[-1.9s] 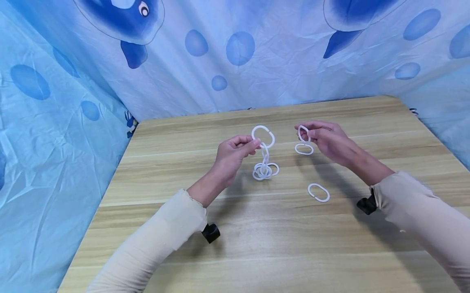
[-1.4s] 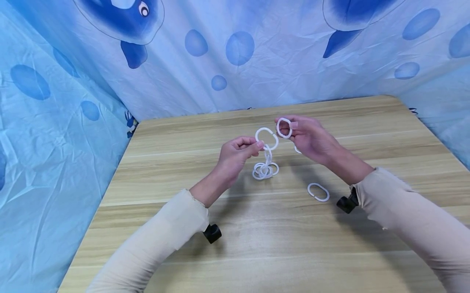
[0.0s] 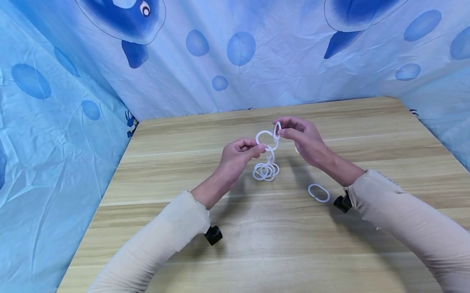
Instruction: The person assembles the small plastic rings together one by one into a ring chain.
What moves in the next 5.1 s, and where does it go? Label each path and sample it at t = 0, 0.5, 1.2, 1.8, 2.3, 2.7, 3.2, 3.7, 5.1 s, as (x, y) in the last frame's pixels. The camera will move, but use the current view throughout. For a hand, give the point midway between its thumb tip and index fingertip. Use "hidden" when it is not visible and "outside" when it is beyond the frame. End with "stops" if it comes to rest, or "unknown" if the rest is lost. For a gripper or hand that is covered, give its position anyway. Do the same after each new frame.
white plastic C-ring: (277, 132) (272, 136) (268, 139) stops
white plastic C-ring: (297, 150) (297, 150) (297, 150) (297, 150) (303, 149) (304, 150) (307, 149) (310, 148) (296, 126)
right hand: (273, 128) (268, 136) (265, 139) (299, 133) (301, 146) (301, 149) (303, 148) (307, 149) (293, 122)

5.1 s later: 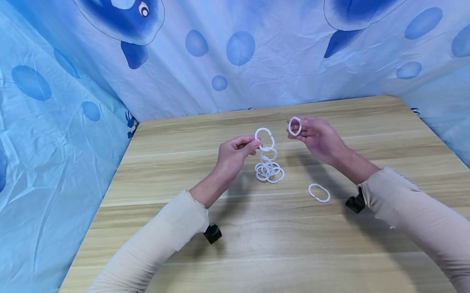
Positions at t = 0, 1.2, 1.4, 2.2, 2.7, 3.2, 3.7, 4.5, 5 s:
white plastic C-ring: (295, 126) (275, 131) (275, 130) (268, 136) (264, 141) stops
right hand: (292, 122) (273, 129) (273, 129) (264, 136) (259, 141) (260, 142) (297, 148) (315, 195) (316, 196)

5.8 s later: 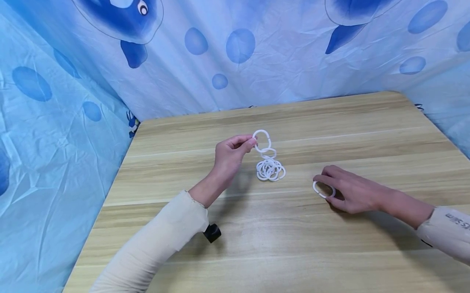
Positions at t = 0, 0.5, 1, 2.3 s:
white plastic C-ring: (324, 188) (323, 181) (307, 143) (278, 144)
right hand: (318, 190) (318, 182) (301, 144) (272, 144)

